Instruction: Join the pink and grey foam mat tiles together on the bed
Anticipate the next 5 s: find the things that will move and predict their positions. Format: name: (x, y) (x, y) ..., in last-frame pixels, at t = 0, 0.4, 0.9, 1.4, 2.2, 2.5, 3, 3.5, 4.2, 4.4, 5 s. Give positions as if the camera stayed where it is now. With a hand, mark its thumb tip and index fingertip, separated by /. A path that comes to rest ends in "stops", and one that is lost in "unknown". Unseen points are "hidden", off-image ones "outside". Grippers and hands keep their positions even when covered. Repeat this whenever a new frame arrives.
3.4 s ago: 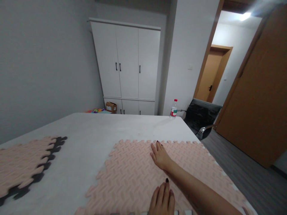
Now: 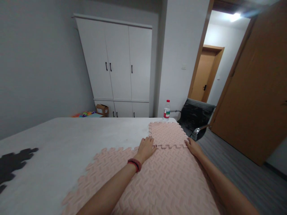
dark grey foam mat tile: (11, 164) (11, 164) (11, 164) (11, 164) (11, 164) (11, 164) hidden hidden (130, 135) stops
left hand: (156, 146)/(154, 141) (157, 148)/(159, 143) (158, 149)/(164, 147) (162, 154)/(164, 148) (146, 155)/(150, 146) unknown
right hand: (186, 140)/(187, 138) (185, 141)/(188, 138) (184, 142)/(186, 138) (172, 139)/(176, 134) (171, 143)/(174, 136) (177, 140)/(183, 136) (174, 141)/(179, 137) (174, 141)/(179, 136) (173, 139)/(176, 135) (157, 143)/(157, 137) (146, 146)/(146, 142)

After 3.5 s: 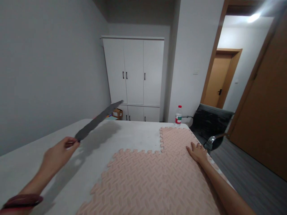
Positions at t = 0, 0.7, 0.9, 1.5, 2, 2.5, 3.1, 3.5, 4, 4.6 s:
right hand: (187, 147)/(192, 143) (186, 145)/(189, 141) (170, 147)/(170, 142) (160, 149)/(159, 145) (160, 150)/(159, 144) (180, 142)/(180, 137) (197, 146)/(200, 143) stops

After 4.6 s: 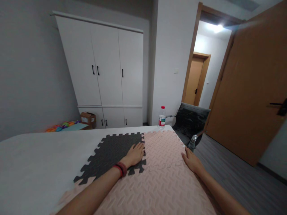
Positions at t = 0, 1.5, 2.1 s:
left hand: (145, 152)/(145, 145) (140, 168)/(140, 156) (116, 177)/(112, 160)

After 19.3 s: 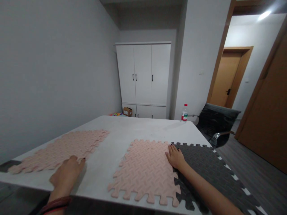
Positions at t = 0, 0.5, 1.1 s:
pink foam mat tile: (67, 148) (104, 125) (134, 106)
right hand: (167, 152)/(169, 145) (173, 148)/(173, 143) (200, 129)/(191, 133)

